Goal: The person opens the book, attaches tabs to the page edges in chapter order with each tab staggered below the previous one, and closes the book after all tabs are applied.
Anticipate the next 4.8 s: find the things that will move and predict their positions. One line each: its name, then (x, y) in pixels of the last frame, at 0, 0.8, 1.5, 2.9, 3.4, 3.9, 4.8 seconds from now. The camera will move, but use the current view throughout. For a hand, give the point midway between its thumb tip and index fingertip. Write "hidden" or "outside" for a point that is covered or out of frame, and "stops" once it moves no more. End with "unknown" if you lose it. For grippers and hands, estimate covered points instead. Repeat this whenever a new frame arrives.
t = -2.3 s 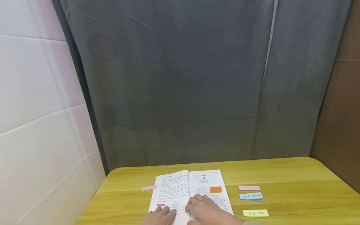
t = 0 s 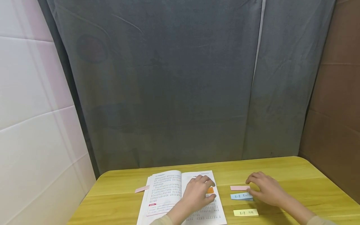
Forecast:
blue sticky tab with handwriting: (241, 196) (241, 196) (241, 196) (244, 198) (243, 194) (239, 191) (229, 199)
blue sticky tab pad: (242, 199) (242, 199) (242, 199) (244, 199) (243, 196) (239, 192) (229, 201)

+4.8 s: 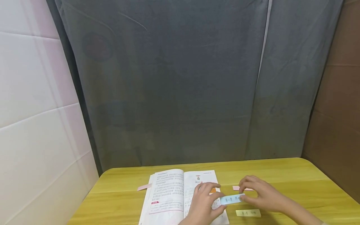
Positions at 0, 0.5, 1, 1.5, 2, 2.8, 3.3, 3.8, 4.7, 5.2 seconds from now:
blue sticky tab with handwriting: (232, 199) (228, 202) (228, 204) (227, 204) (227, 205) (239, 190) (247, 188) (252, 186) (252, 189) (246, 188)
blue sticky tab pad: (232, 201) (228, 204) (228, 204) (227, 206) (227, 207) (238, 201) (245, 198) (247, 201) stops
left hand: (217, 200) (214, 204) (213, 205) (212, 206) (212, 206) (222, 200) (229, 196) (233, 198) (231, 201) (227, 198)
right hand: (232, 195) (227, 194) (227, 198) (227, 198) (227, 199) (242, 190) (252, 188) (257, 188) (256, 190) (250, 188)

